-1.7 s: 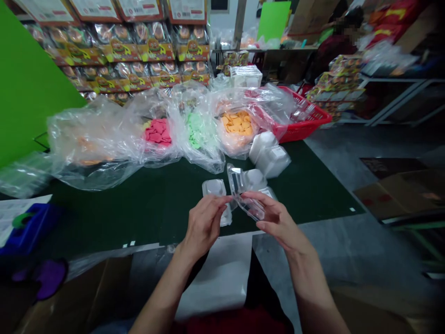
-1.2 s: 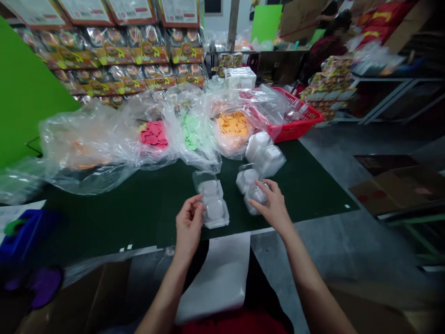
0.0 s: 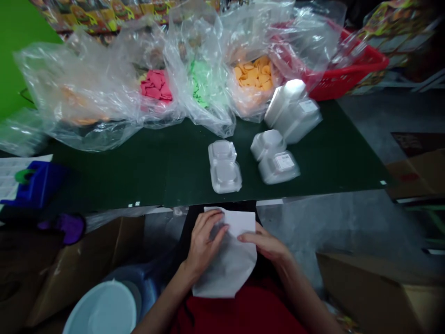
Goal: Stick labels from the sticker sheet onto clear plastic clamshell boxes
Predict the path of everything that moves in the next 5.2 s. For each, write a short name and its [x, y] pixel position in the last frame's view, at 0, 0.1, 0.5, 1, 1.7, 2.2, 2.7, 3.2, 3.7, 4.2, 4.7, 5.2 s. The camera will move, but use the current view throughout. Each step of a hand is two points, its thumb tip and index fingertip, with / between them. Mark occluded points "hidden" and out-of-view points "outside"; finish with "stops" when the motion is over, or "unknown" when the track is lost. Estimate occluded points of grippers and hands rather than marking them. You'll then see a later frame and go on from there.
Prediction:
clear plastic clamshell box: [225, 166] [225, 166] [225, 166] [225, 166] [225, 166] [225, 166] [225, 166] [222, 164] [221, 165] [255, 150] [273, 155] [273, 158]
nearly empty sticker backing sheet: [226, 252] [227, 261] [227, 269] [225, 258] [223, 246] [223, 246] [223, 246] [223, 246] [223, 246] [223, 246] [223, 246] [219, 250]
small white label: hidden hidden [229, 219] [191, 193] [232, 206] [225, 171] [225, 172] [225, 172] [226, 172] [263, 164] [283, 158] [284, 164]
left hand: [224, 226]/[226, 216] [225, 230]/[226, 219] [222, 229]/[230, 227] [181, 204]/[184, 199] [229, 203]/[231, 207] [222, 163]/[213, 145] [221, 166]/[215, 151] [204, 170]/[200, 161] [205, 177]/[211, 170] [216, 179]/[220, 166] [207, 194]/[209, 183] [205, 216]/[212, 214]
right hand: [238, 237]/[234, 225] [240, 243]/[236, 229] [241, 244]/[232, 235] unknown

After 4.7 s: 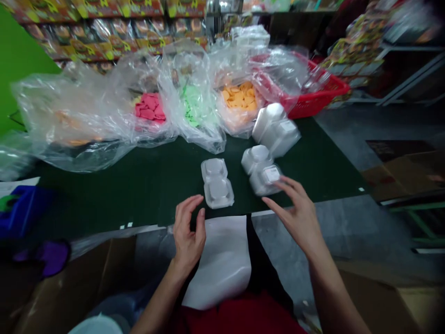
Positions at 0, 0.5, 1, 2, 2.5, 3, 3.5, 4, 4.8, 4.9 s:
nearly empty sticker backing sheet: [220, 261] [215, 271] [165, 260] [168, 264] [172, 258] [179, 251] [180, 255] [188, 256] [198, 265] [198, 262]
small white label: hidden hidden hidden [162, 222] [165, 222] [171, 218] [173, 218] [173, 223] [173, 221] [176, 219]
left hand: [202, 213]/[204, 202] [201, 235]/[207, 233] [160, 222]/[160, 209] [160, 235]/[157, 229] [152, 232]/[158, 233] [161, 234]/[165, 227] [161, 231]/[166, 231] [167, 237]/[175, 234] [165, 221]/[169, 223] [166, 222]/[170, 222]
right hand: [264, 200]/[270, 188] [220, 240]/[218, 238] unknown

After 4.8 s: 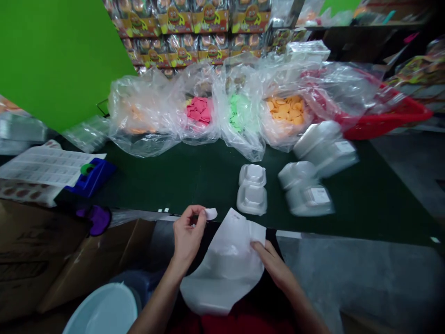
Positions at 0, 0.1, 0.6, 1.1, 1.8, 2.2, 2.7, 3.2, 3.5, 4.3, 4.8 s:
clear plastic clamshell box: [252, 188] [252, 188] [252, 188] [252, 188] [252, 188] [252, 188] [252, 186] [255, 185] [258, 185] [299, 187] [350, 198]
clear plastic clamshell box: hidden hidden hidden hidden hidden hidden hidden hidden hidden [288, 175] [244, 159]
nearly empty sticker backing sheet: [226, 263] [227, 259] [241, 257] stops
small white label: [211, 213] [213, 212] [256, 237] [257, 197] [258, 191] [255, 192] [256, 191] [266, 191] [271, 192] hidden hidden
left hand: [204, 211]/[206, 214] [205, 212]/[207, 213] [249, 249]/[259, 245] [248, 192]/[247, 197] [252, 184]/[250, 189] [251, 186]/[248, 187] [237, 191]/[242, 186] [240, 196]/[247, 184] [251, 193]/[250, 185] [284, 198]/[300, 183] [249, 178]/[253, 164]
right hand: [251, 239]/[250, 241] [257, 243]/[257, 248] [257, 234]/[258, 240] [286, 210]/[282, 202] [275, 196]/[268, 193] [260, 194]/[254, 188] [250, 199]/[258, 182] [251, 199]/[263, 182] [257, 200]/[267, 184] [317, 236]/[313, 190] [339, 208]/[340, 193]

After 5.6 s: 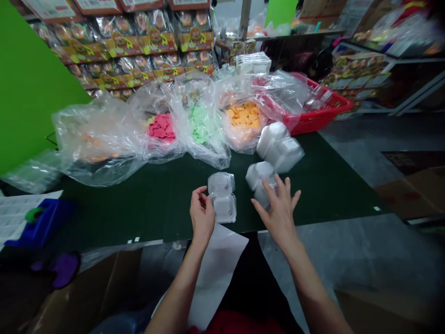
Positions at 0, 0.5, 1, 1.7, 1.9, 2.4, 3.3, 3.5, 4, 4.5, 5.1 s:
nearly empty sticker backing sheet: [210, 278] [210, 278] [197, 286] [212, 286] [214, 288] [221, 276] [224, 282] stops
small white label: hidden hidden hidden [208, 252] [205, 254] [189, 232] [217, 209] [220, 204] [222, 205] [219, 206] [234, 203]
left hand: [209, 197]/[207, 189] [221, 206]/[223, 191] [206, 244]/[211, 236] [207, 252]/[212, 251] [204, 250]/[207, 254] [182, 245]/[184, 240] [210, 210]/[211, 214] [215, 199]/[214, 194] [219, 200]/[208, 183] [207, 202]/[203, 193] [199, 211]/[205, 201]
right hand: [257, 197]/[262, 179] [247, 238]/[242, 234] [223, 253]/[220, 245] [225, 270]/[219, 258] [226, 274]/[219, 263] [240, 251]/[246, 249] [244, 222]/[241, 215] [251, 213]/[247, 210] [231, 210]/[224, 203] [227, 209]/[224, 199] [222, 213]/[233, 186]

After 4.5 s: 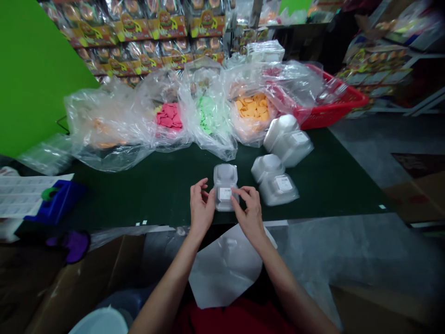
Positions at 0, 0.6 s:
clear plastic clamshell box: [226, 187] [234, 183]
small white label: [225, 194] [239, 191]
left hand: [213, 190]/[209, 181] [204, 197]/[210, 188]
right hand: [232, 197]/[229, 188] [227, 200]/[239, 175]

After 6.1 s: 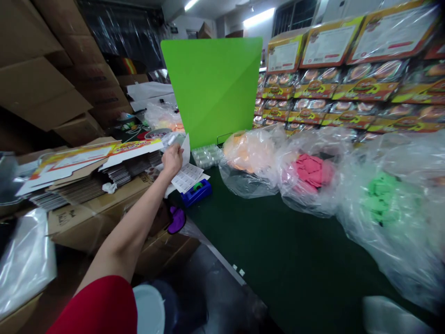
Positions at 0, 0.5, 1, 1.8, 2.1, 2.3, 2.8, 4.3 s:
full sticker sheet: [178, 148] [177, 155] [276, 204] [301, 284] [310, 330] outside [293, 274] [313, 288]
left hand: [181, 150]/[182, 153] [175, 128]/[173, 138] [279, 260]/[281, 260] [304, 307]/[313, 286] outside/[331, 313] outside [277, 247]/[271, 250] outside

